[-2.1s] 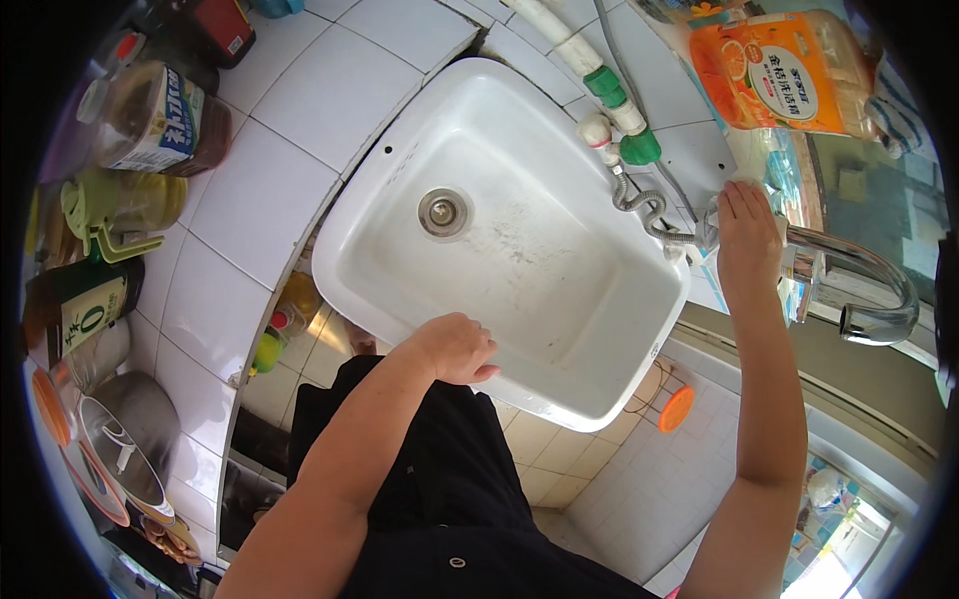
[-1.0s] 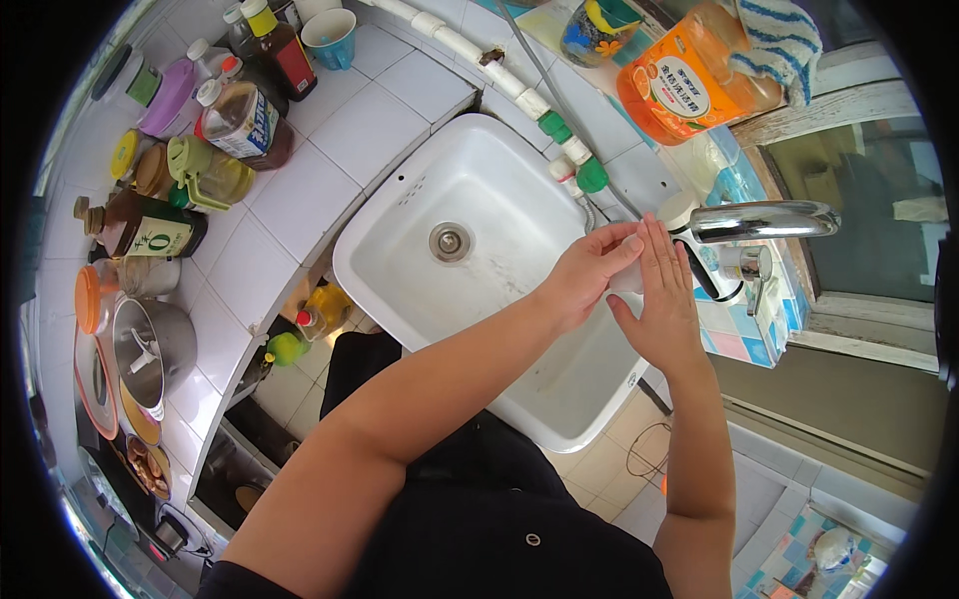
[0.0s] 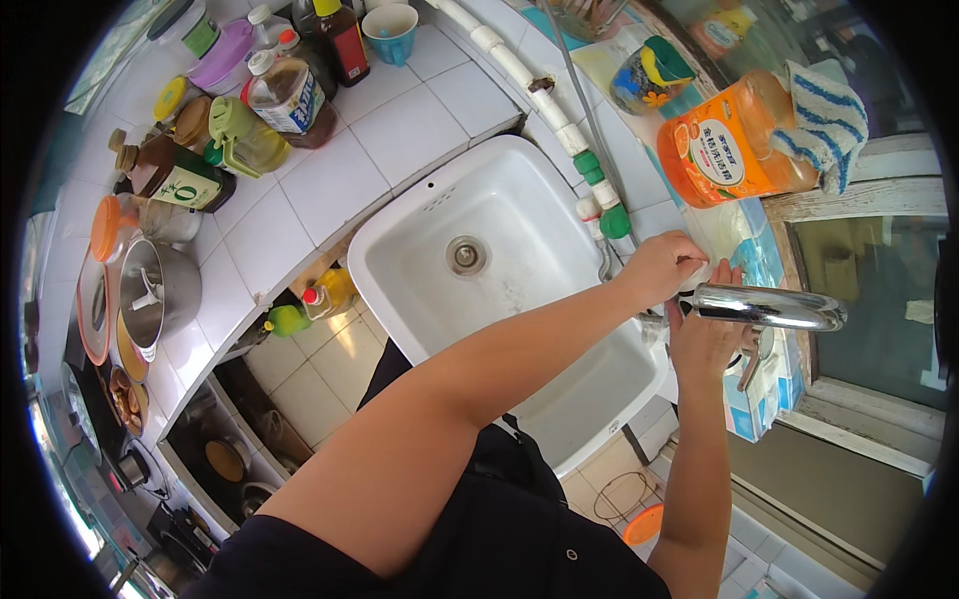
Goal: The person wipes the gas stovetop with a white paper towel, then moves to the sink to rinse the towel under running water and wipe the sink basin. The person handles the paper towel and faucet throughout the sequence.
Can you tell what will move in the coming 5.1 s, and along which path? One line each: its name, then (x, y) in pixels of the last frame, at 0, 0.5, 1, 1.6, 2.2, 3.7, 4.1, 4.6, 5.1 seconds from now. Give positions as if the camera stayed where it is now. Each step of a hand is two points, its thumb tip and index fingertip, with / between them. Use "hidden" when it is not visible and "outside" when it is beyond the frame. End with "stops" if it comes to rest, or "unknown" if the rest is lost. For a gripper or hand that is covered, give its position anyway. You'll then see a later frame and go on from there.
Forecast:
thin translucent white sheet: hidden hidden hidden hidden hidden hidden (647, 269) (672, 254) hidden
left hand: (693, 267)/(696, 260) (698, 270)/(696, 266) (679, 295)/(684, 286) (700, 275)/(695, 271) (682, 271)/(679, 268) (687, 272)/(685, 269) (642, 267)/(650, 250) (666, 286)/(669, 242) (579, 175)/(596, 152)
right hand: (683, 300)/(717, 265) (686, 314)/(723, 270) (686, 317)/(722, 278) (684, 317)/(720, 277) (683, 320)/(721, 278) (681, 318)/(721, 277) (679, 317)/(717, 278) (677, 313)/(714, 276) (671, 313)/(713, 276)

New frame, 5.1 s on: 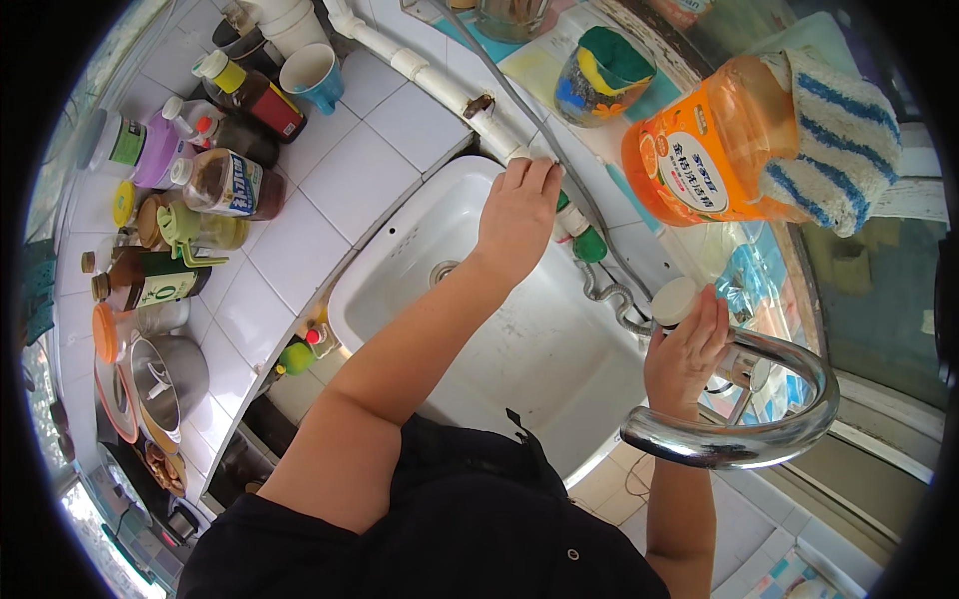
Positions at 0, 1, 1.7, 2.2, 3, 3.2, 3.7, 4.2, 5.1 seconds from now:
thin translucent white sheet: hidden hidden hidden hidden hidden hidden (509, 193) (533, 245) (580, 357)
left hand: (541, 198)/(556, 169) (515, 169)/(563, 181) (515, 180)/(567, 201) (436, 125)/(496, 118) (451, 146)/(514, 137) (502, 171)/(551, 188) (521, 205)/(514, 193) (570, 295)/(582, 274) (556, 369)/(569, 355)
right hand: (661, 330)/(703, 293) (662, 333)/(703, 294) (665, 333)/(703, 294) (664, 333)/(702, 294) (664, 330)/(704, 294) (662, 331)/(703, 294) (662, 330)/(703, 293) (665, 332)/(703, 293) (562, 394)/(596, 364)

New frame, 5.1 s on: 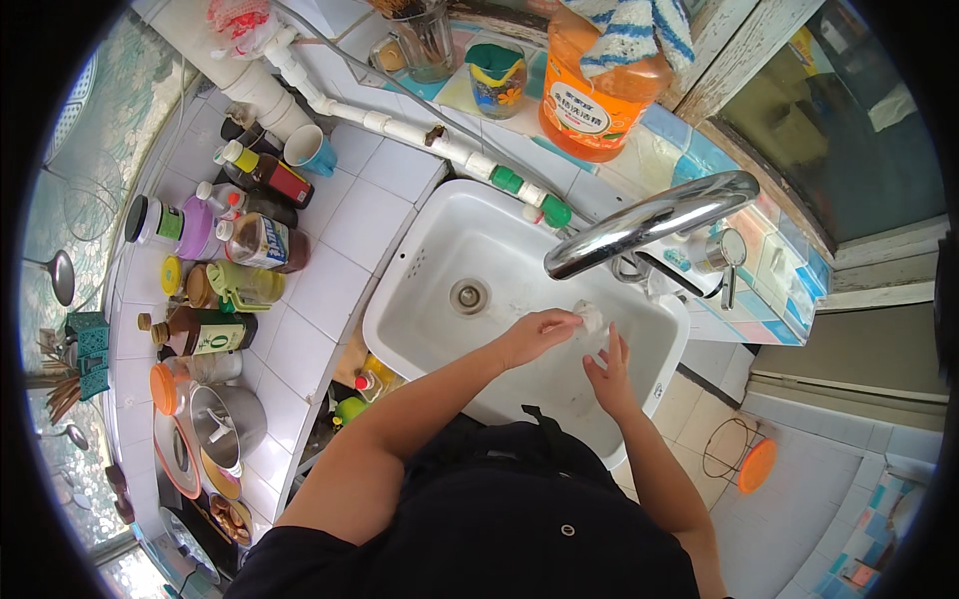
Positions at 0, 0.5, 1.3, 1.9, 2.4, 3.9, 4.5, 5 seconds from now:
crumpled white paper towel: hidden hidden hidden hidden hidden (528, 325) (471, 322) (505, 336)
thin translucent white sheet: (589, 317) (581, 322) (544, 329) (549, 337) (536, 338) (430, 305) (401, 305) (412, 306)
left hand: (569, 333)/(580, 320) (556, 318)/(560, 321) (536, 329)/(532, 330) (540, 329)/(537, 330) (519, 322)/(519, 322) (410, 285)/(422, 281) (374, 285)/(383, 281) (390, 286)/(401, 284)
right hand: (584, 358)/(609, 323) (590, 336)/(599, 313) (661, 338)/(673, 309) (669, 343)/(666, 328) (600, 420)/(599, 413) (537, 310)/(526, 306) (478, 286)/(472, 306) (503, 299)/(499, 317)

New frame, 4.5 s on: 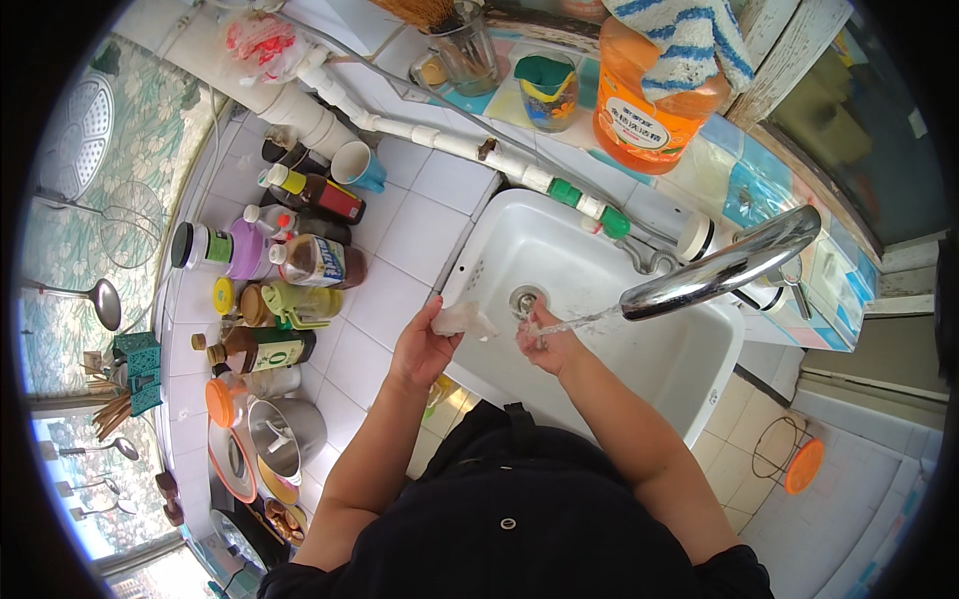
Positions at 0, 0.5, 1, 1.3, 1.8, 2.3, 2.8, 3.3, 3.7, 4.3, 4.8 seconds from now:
crumpled white paper towel: (532, 332) (565, 345) (585, 360) (632, 350) (647, 360) (680, 394) (692, 396) (696, 399) (698, 400) (693, 367) (646, 382)
thin translucent white sheet: (463, 320) (474, 321) (514, 318) (525, 359) (555, 356) (595, 294) (630, 235) (639, 236) (641, 240) (633, 292) (659, 322)
left hand: (435, 301)/(443, 297) (451, 302)/(462, 299) (499, 298)/(510, 298) (521, 333)/(532, 336) (557, 331)/(568, 328) (642, 235)/(644, 221) (643, 252)/(640, 243) (628, 233)/(633, 227) (637, 241)/(642, 230) (624, 283)/(618, 279) (661, 344)/(647, 328)
right hand: (538, 296)/(532, 317) (562, 308)/(559, 326) (579, 330)/(565, 329) (634, 335)/(625, 328) (652, 333)/(644, 345) (687, 369)/(679, 378) (701, 371)/(693, 379) (702, 374)/(695, 381) (705, 374)/(697, 380) (708, 346)/(692, 344) (671, 324)/(660, 322)

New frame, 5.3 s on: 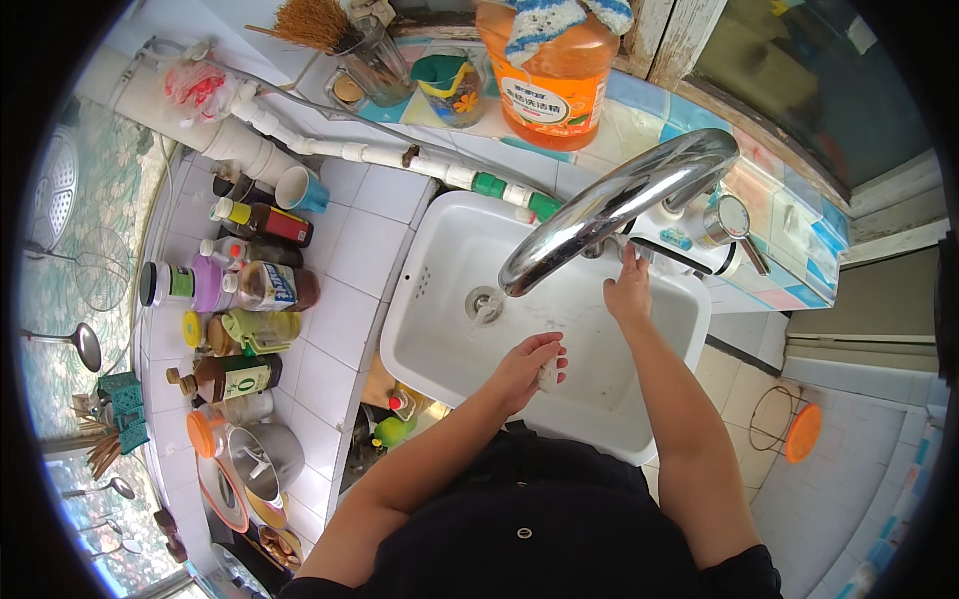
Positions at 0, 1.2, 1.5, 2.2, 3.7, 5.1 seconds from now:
crumpled white paper towel: (548, 371) (523, 376) (519, 384) (517, 382) (526, 388) (446, 373)
thin translucent white sheet: (629, 252) hidden hidden (605, 289) hidden (722, 322)
left hand: (556, 343)/(562, 337) (529, 346)/(537, 342) (526, 352)/(533, 349) (520, 356)/(527, 352) (539, 362)/(541, 360) (455, 346)/(468, 345)
right hand: (614, 272)/(629, 248) (609, 285)/(623, 260) (600, 285)/(613, 243) (612, 293)/(615, 289) (623, 431)/(634, 423) (757, 286)/(760, 275)

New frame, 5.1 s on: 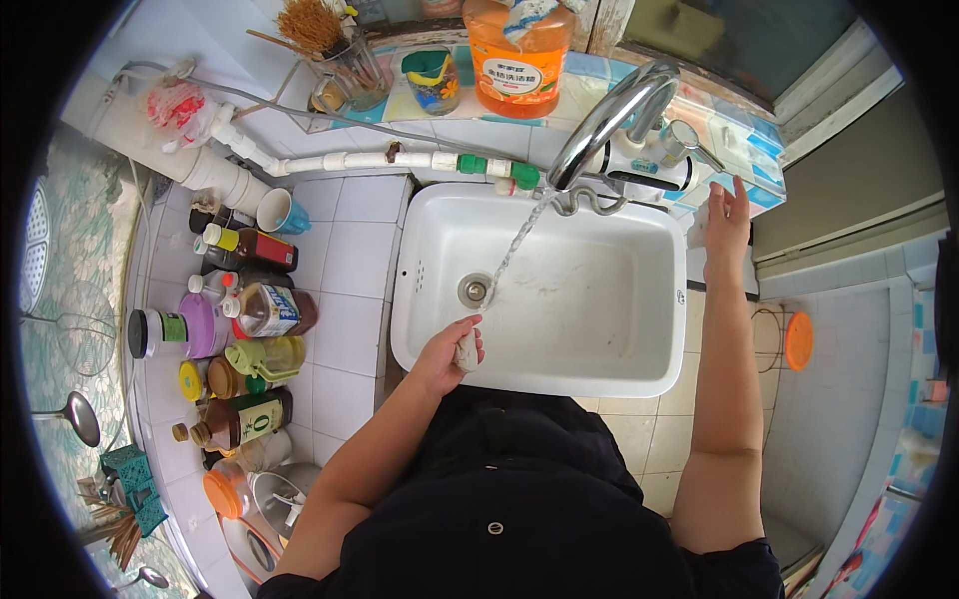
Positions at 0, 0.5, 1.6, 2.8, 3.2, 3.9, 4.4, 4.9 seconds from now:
crumpled white paper towel: (466, 352) (451, 347) (448, 338) hidden hidden hidden (449, 339) hidden
thin translucent white sheet: (700, 229) (688, 222) (633, 340) (639, 345) (641, 352) (658, 367) (650, 364) (666, 368)
left hand: (469, 323)/(480, 320) (448, 331)/(447, 324) stops
right hand: (719, 189)/(718, 184) (700, 183)/(692, 183) (639, 349)/(638, 345) (643, 341)/(644, 336) (642, 344)/(642, 345) (672, 361)/(663, 371) (656, 363)/(652, 362) (664, 366)/(664, 367)

